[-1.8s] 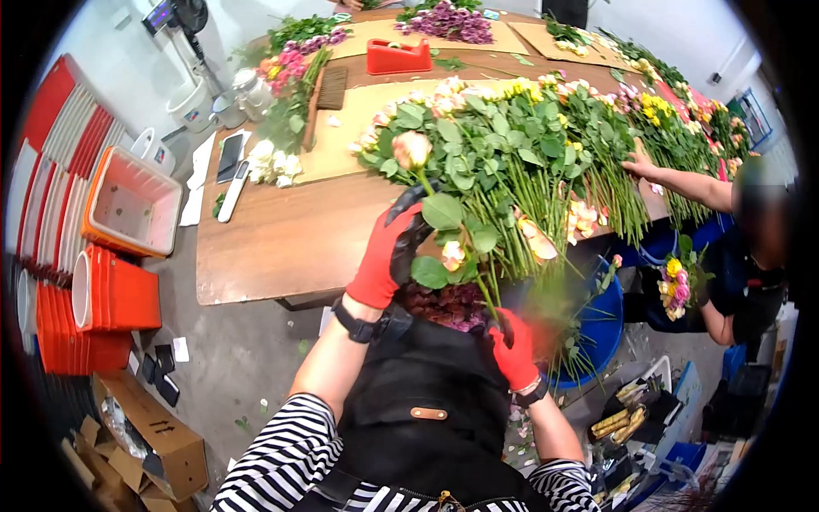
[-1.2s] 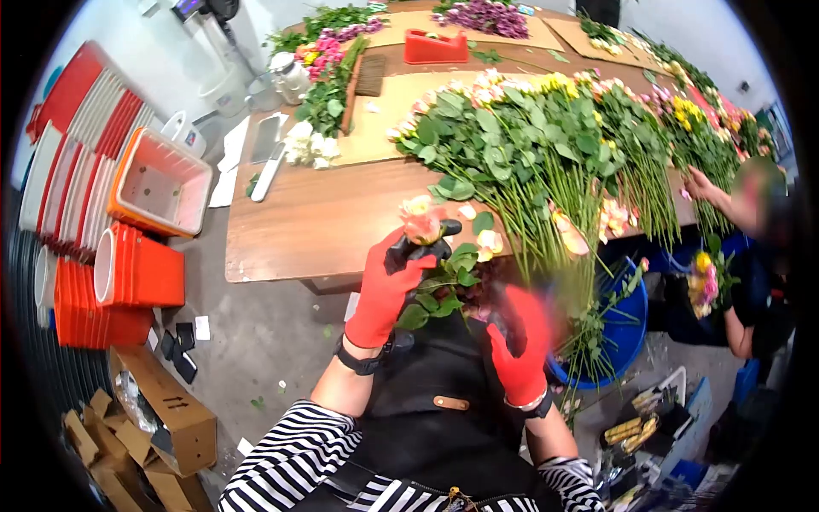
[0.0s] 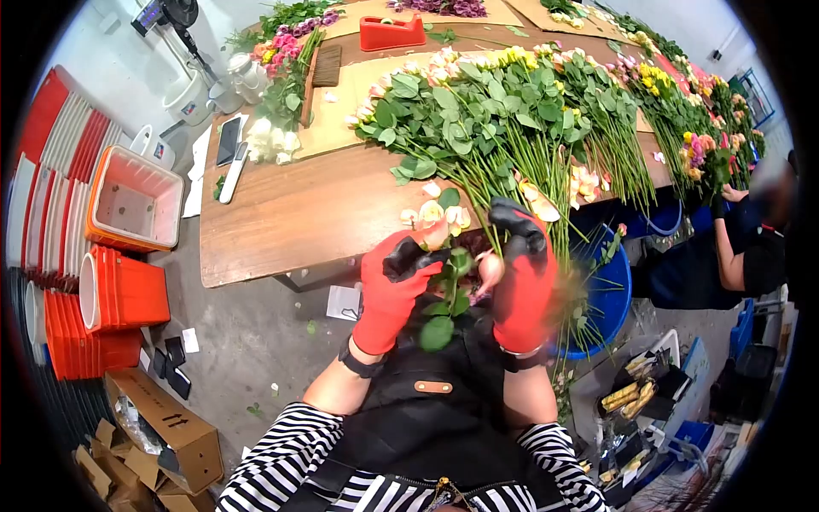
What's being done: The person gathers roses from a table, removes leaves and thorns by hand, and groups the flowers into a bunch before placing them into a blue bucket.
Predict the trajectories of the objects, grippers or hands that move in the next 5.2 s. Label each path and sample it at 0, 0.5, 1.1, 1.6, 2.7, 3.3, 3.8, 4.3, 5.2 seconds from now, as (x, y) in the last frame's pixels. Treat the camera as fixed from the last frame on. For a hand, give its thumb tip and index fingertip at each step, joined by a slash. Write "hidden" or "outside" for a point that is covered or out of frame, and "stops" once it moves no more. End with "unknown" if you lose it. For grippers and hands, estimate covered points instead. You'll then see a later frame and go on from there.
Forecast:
bunch of peach roses: (439, 256) (446, 249) (434, 236) (432, 236) (379, 199) (434, 256) (434, 252) (430, 255) (402, 243)
left hand: (432, 267)/(425, 237) (453, 270)/(441, 249) (436, 253)/(416, 239) (433, 255)/(431, 237) (362, 175)/(370, 158) (452, 276)/(442, 229) (444, 272)/(430, 235) (442, 272)/(433, 240) (397, 238)/(399, 212)
right hand: (501, 246)/(498, 223) (483, 244)/(479, 231) (462, 255)/(480, 215) (479, 232)/(477, 217) (507, 295)/(513, 278) (454, 268)/(479, 223) (498, 242)/(508, 213) (497, 241)/(492, 220) (506, 232)/(511, 211)

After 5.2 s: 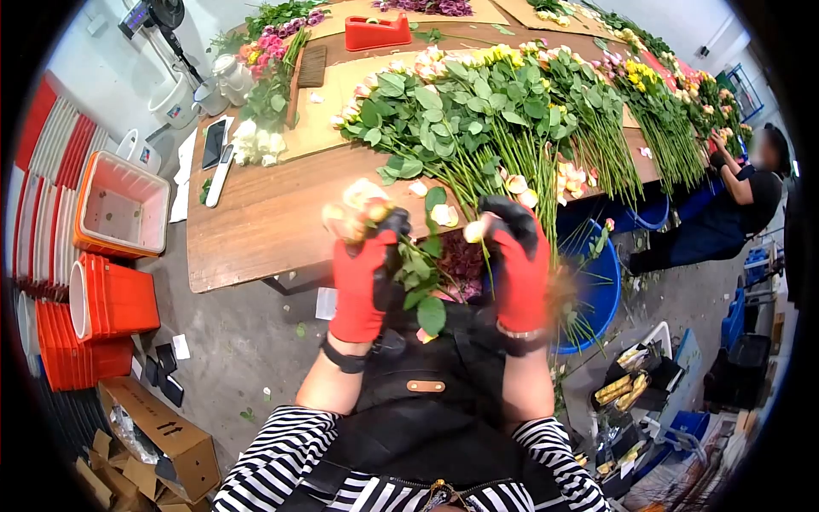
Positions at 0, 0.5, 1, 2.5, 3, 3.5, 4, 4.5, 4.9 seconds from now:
bunch of peach roses: (390, 243) (361, 248) (379, 199) (421, 243) (427, 256) (422, 245) (433, 258) (428, 248) (433, 258)
left hand: (385, 238)/(386, 212) (350, 219)/(355, 203) (361, 177)/(362, 153) (430, 278)/(426, 256) (443, 274)/(418, 242) (422, 272)/(421, 259) (440, 271)/(427, 248) (425, 278)/(429, 253) (442, 290)/(443, 263)
right hand: (494, 230)/(499, 208) (479, 195)/(492, 181) (459, 292)/(468, 273) (512, 243)/(511, 221) (460, 264)/(484, 246) (502, 285)/(507, 257) (464, 270)/(488, 252) (499, 289)/(514, 253) (480, 255)/(496, 223)

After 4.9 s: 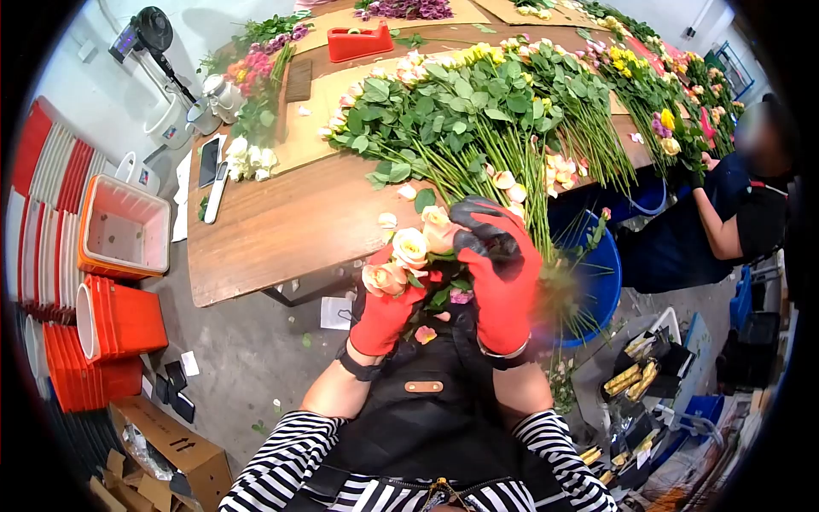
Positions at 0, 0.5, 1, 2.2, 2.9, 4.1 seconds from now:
bunch of peach roses: (415, 256) (357, 247) (345, 236) (404, 240) stops
left hand: (429, 287)/(427, 260) (351, 237)/(358, 213) (343, 228)/(348, 203) (423, 268)/(402, 232) (428, 275)/(415, 244) (417, 267)/(421, 245)
right hand: (457, 249)/(470, 216) (455, 218)/(470, 194) (466, 189)/(474, 178) (444, 261)/(464, 224) (459, 253)/(482, 217) (453, 240)/(463, 220)

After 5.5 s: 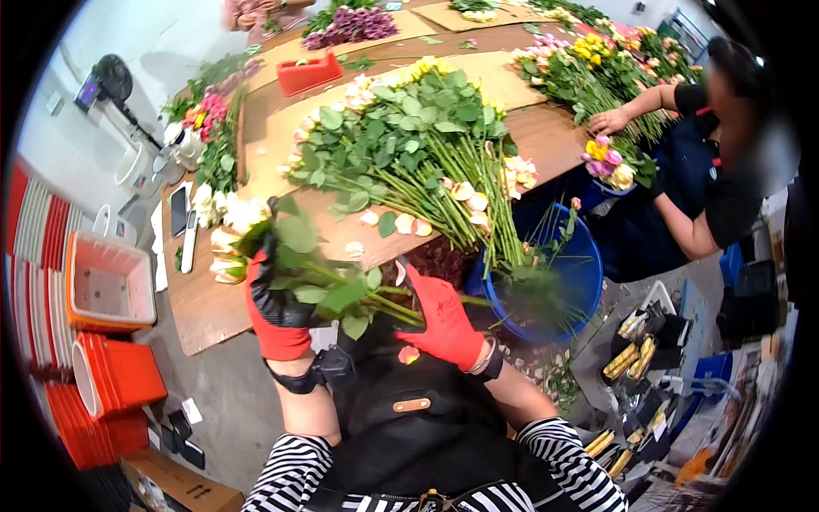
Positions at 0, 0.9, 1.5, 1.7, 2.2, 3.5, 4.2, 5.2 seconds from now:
bunch of peach roses: (320, 275) (546, 92) (549, 98) stops
single peach rose: hidden hidden hidden hidden hidden (415, 164) (344, 222) (379, 300)
left hand: (274, 263)/(273, 233) (351, 254)/(366, 241) (360, 271)/(376, 258) (355, 287)/(370, 273) (367, 295)/(383, 282) (380, 325)/(369, 289) (314, 228)/(320, 209) (385, 320)/(362, 295)
right hand: (399, 333)/(410, 265) (577, 163)/(592, 147) (482, 198)/(503, 171) (491, 195)/(511, 181) (497, 201)/(512, 179) (444, 208)/(447, 194) (454, 331)/(453, 312) (379, 318)/(383, 271)

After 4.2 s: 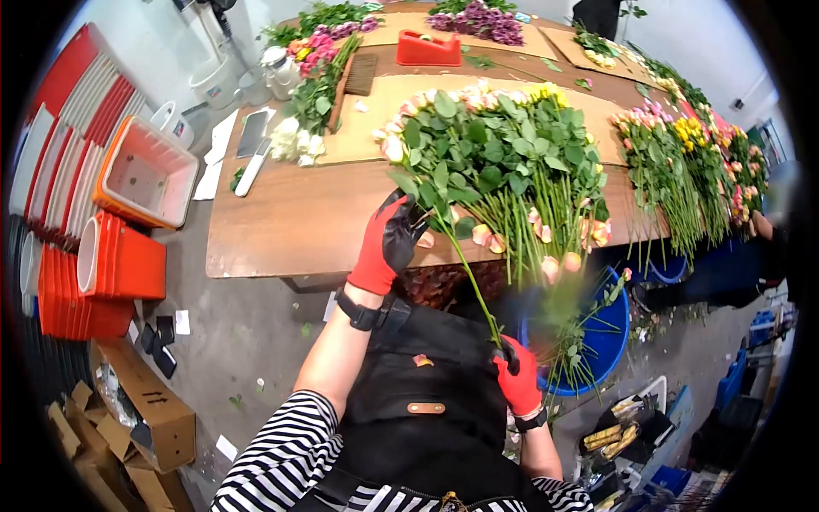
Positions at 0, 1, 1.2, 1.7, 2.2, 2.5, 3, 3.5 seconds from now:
single peach rose: (438, 215) (458, 308) (460, 299) (462, 301) (455, 290) (467, 292) (464, 290) (396, 265)
left hand: (409, 209)/(420, 192) (450, 328)/(441, 297) (447, 328)/(439, 298) (458, 320)/(453, 293) (448, 313)/(441, 292) (455, 309)/(442, 284) (448, 302)/(432, 285) (363, 267)/(370, 246)
right hand: (494, 356)/(501, 339) (455, 327)/(476, 283) (481, 311)/(497, 279) (471, 316)/(498, 280) (502, 298)/(507, 274) (471, 312)/(502, 279) (468, 311)/(490, 282) (471, 254)/(485, 226)

